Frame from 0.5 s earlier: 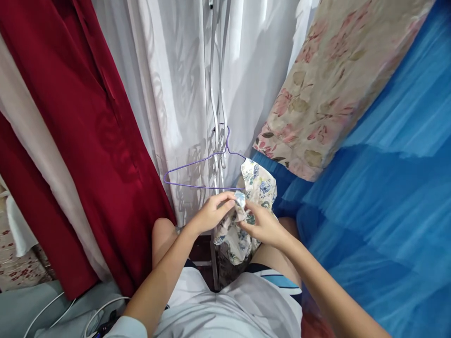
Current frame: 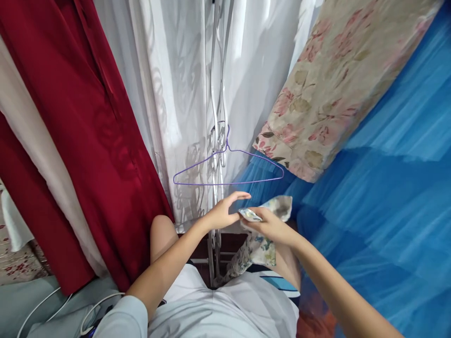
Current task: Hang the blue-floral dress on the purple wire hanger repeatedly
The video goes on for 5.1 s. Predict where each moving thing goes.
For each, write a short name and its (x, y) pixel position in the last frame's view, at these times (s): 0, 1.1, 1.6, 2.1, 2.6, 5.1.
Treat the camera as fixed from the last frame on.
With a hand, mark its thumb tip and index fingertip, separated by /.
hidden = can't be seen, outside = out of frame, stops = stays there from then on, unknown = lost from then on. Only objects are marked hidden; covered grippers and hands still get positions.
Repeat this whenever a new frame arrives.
blue-floral white dress: (259, 246) (201, 223) (223, 218) (231, 217) (227, 220) hidden
left hand: (247, 216)/(251, 199) (190, 178)/(184, 182) (200, 170)/(202, 168) (193, 167)/(194, 165) (192, 168)/(189, 171) unknown
right hand: (246, 220)/(249, 223) (219, 192)/(220, 192) (257, 177)/(267, 160) (279, 180)/(280, 183) (283, 192)/(284, 173) (249, 294)/(222, 262)

